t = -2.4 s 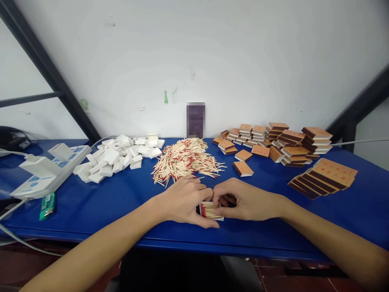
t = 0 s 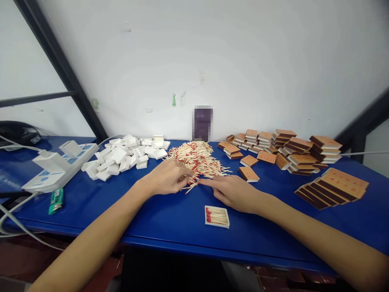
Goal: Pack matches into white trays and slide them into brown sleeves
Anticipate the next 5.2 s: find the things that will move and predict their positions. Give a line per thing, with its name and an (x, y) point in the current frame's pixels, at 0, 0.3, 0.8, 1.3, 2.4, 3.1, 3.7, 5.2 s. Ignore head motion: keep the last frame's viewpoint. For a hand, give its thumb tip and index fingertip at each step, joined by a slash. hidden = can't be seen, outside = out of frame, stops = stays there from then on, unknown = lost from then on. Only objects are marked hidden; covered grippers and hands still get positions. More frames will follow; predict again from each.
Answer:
left hand: (187, 178)/(189, 182) (183, 176)/(186, 177) (195, 192)/(193, 191) (201, 195)/(204, 196) (200, 190)/(208, 193) (210, 193)/(210, 191) (196, 174)/(190, 182) (204, 191)/(197, 191)
right hand: (214, 189)/(198, 182) (216, 189)/(203, 184) (216, 188)/(215, 192) (214, 189)/(219, 192) (218, 186)/(210, 190) (218, 187)/(215, 189) (211, 196)/(210, 196) (217, 184)/(210, 187)

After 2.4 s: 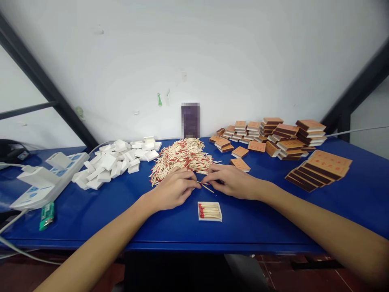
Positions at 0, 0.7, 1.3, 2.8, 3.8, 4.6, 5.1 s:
left hand: (193, 188)/(201, 189) (202, 190)/(203, 187) (187, 172)/(181, 181) (196, 189)/(190, 189) (190, 187)/(193, 187) (185, 189)/(184, 190) (195, 192)/(188, 189)
right hand: (210, 182)/(203, 187) (210, 183)/(208, 185) (204, 192)/(203, 192) (209, 180)/(203, 183) (204, 183)/(203, 188) (208, 192)/(209, 192) (208, 194)/(210, 193)

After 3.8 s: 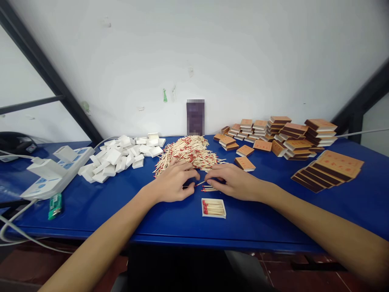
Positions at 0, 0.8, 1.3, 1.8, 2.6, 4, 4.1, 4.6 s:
left hand: (194, 184)/(197, 183) (189, 185)/(188, 186) (198, 188)/(192, 186) (202, 189)/(194, 187) (191, 184)/(191, 186) (201, 182)/(202, 181) stops
right hand: (208, 180)/(206, 185) (212, 189)/(213, 189) (212, 191)/(214, 190) (213, 191)/(218, 192) (219, 171)/(216, 172) (206, 178)/(211, 185) (209, 174)/(212, 181) (220, 168)/(213, 168)

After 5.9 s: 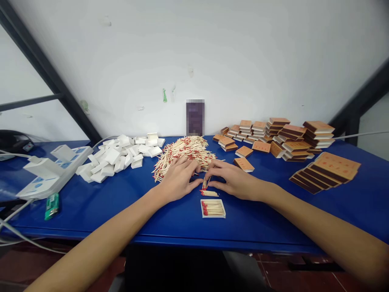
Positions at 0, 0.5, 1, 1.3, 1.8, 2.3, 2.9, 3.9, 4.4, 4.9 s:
white tray with matches: (213, 208) (213, 208) (213, 208) (213, 208) (213, 208) (213, 208) (213, 208) (202, 190) (205, 194) (206, 198)
small bunch of red-tipped matches: (210, 193) (210, 193) (209, 191) (209, 192) (208, 190) (207, 186) (207, 184) (211, 179) (206, 193) hidden
left hand: (202, 180)/(197, 175) (199, 176)/(196, 177) (204, 190)/(202, 186) (207, 195)/(205, 187) (206, 197)/(204, 187) (204, 188)/(203, 187) (203, 186)/(202, 186) (205, 201)/(194, 186) (206, 206)/(199, 189) (206, 206)/(203, 193)
right hand: (209, 183)/(206, 183) (208, 184)/(206, 186) (210, 186)/(207, 188) (223, 186)/(212, 186) (213, 189)/(208, 186) (208, 189)/(208, 186) (208, 184)/(205, 186) (214, 180)/(212, 183) (207, 196)/(208, 196) (214, 180)/(216, 183)

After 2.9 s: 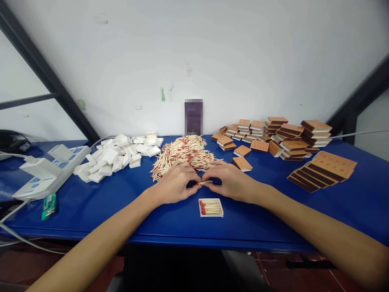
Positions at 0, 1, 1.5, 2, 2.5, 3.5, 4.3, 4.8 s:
white tray with matches: (211, 208) (201, 189) (203, 193) (204, 197) (201, 191) (205, 198) stops
small bunch of red-tipped matches: (205, 183) (209, 179) (204, 193) hidden hidden hidden hidden hidden
left hand: (201, 185)/(200, 186) (203, 200)/(192, 186) (203, 205)/(197, 188) (204, 205)/(201, 192) (202, 204)/(194, 188) (190, 171)/(192, 169) (197, 181)/(201, 173) (199, 185)/(202, 176)
right hand: (206, 183)/(204, 185) (212, 180)/(210, 182) (205, 195)/(206, 195) (212, 180)/(214, 183) (212, 177)/(216, 181) (214, 171)/(209, 167) (217, 171)/(216, 172) (216, 178)/(215, 180)

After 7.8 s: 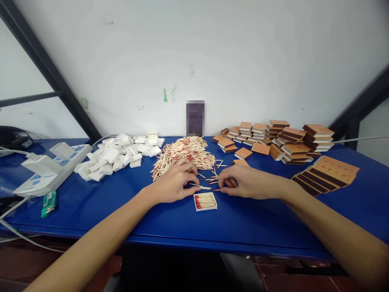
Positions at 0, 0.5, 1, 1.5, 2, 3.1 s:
right hand: (222, 191)/(225, 194) (220, 186)/(217, 184) (221, 185)/(215, 183) (220, 184)/(215, 181) (219, 183)/(217, 184) (210, 182)/(212, 182)

